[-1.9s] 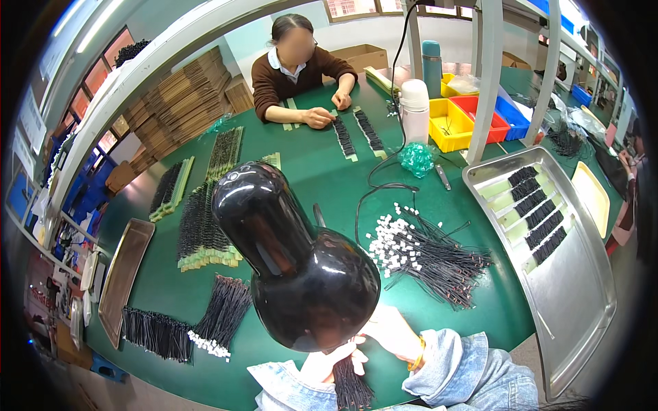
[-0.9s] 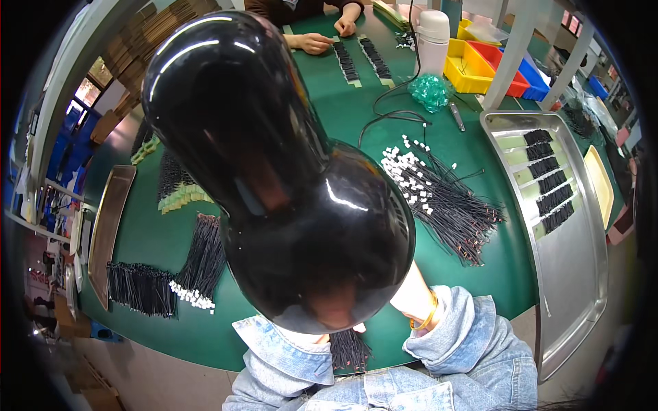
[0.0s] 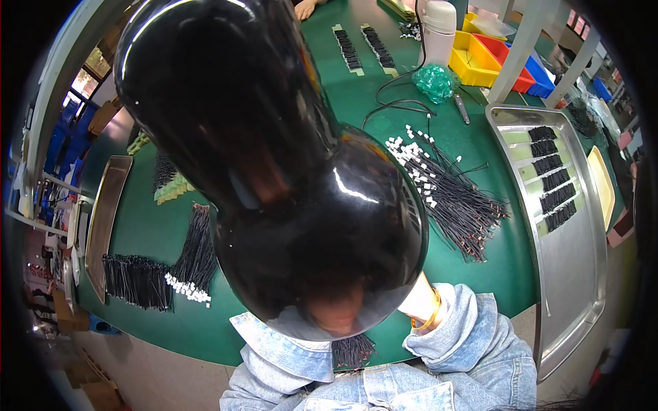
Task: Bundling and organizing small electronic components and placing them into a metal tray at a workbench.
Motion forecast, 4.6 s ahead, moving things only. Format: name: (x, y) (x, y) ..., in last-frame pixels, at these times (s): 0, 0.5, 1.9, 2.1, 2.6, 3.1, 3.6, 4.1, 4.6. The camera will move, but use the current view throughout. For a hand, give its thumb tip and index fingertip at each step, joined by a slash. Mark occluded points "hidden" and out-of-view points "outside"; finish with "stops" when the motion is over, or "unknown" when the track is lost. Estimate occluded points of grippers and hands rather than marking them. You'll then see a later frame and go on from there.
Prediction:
right hand: (356, 276)/(361, 257) (357, 274)/(355, 272) (355, 274)/(355, 244) (357, 282)/(353, 262) (357, 282)/(356, 266) (357, 272)/(361, 243) (353, 277)/(357, 249) (357, 280)/(357, 260) (364, 271)/(360, 265)

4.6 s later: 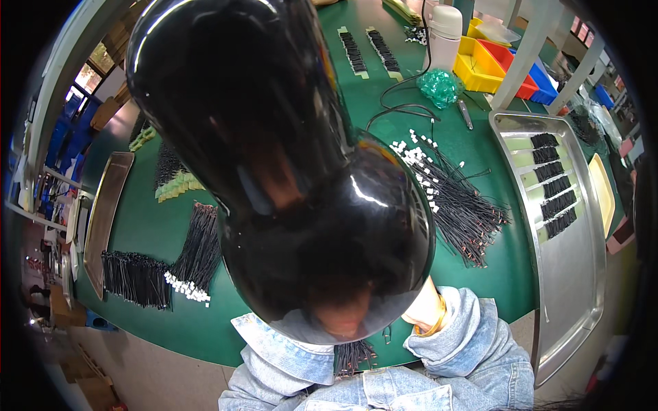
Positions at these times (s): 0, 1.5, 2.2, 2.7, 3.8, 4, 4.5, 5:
left hand: (341, 279)/(343, 256) (332, 271)/(339, 245) (328, 266)/(337, 241) (324, 262)/(335, 235) (311, 254)/(327, 226) (313, 250)/(331, 222) (308, 244)/(329, 216) (307, 227)/(332, 196)
right hand: (366, 275)/(362, 268) (373, 278)/(370, 249) (362, 273)/(360, 249) (385, 249)/(375, 242) (359, 276)/(353, 264) (368, 268)/(360, 265) (366, 275)/(358, 279) (370, 258)/(361, 256)

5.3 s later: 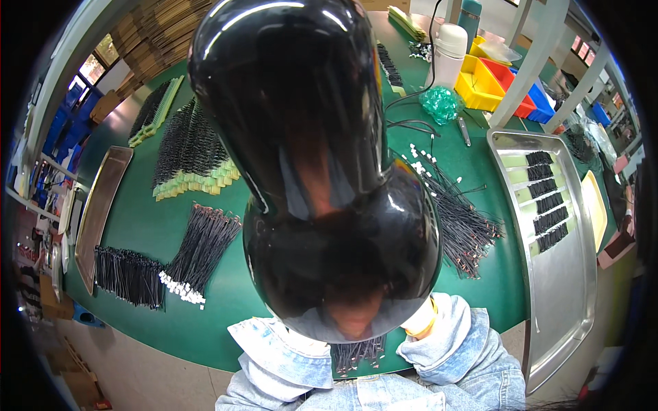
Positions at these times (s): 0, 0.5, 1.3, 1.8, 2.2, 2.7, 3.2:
left hand: (309, 232)/(332, 203) (304, 232)/(330, 205) (299, 227)/(329, 199) (287, 227)/(320, 198) (282, 225)/(318, 194) (275, 227)/(313, 195) unknown
right hand: (387, 256)/(374, 261) (361, 287)/(357, 289) (363, 281)/(360, 269) (356, 286)/(353, 278) (357, 292)/(354, 283) (361, 284)/(359, 274) (360, 285)/(354, 267)

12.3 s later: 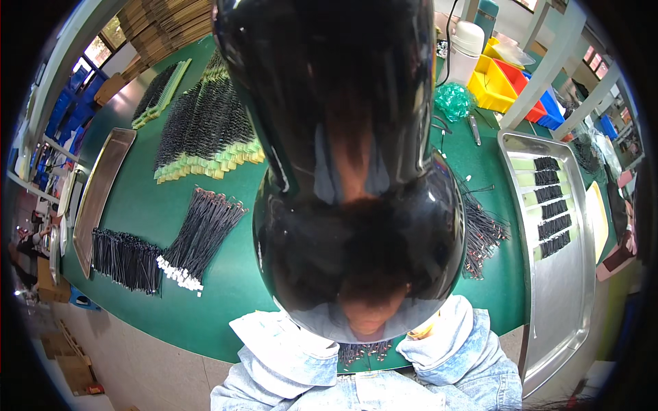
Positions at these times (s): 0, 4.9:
right hand: (373, 266)/(374, 241) (375, 272)/(372, 267)

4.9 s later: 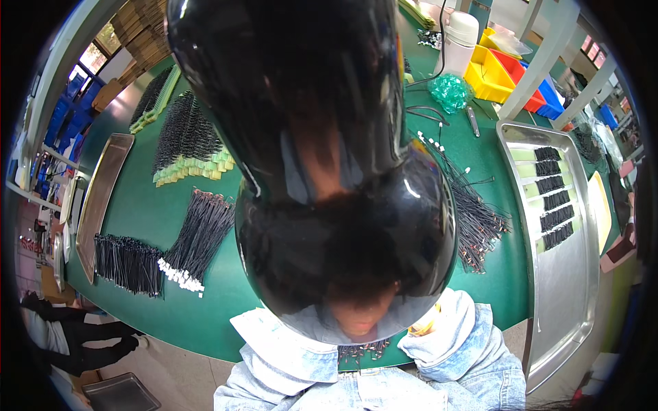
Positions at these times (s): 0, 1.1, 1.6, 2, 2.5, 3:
right hand: (374, 268)/(371, 263) (379, 265)/(377, 263) (373, 270)/(374, 270) (374, 270)/(376, 267) (373, 273)/(369, 273) (379, 267)/(376, 244)

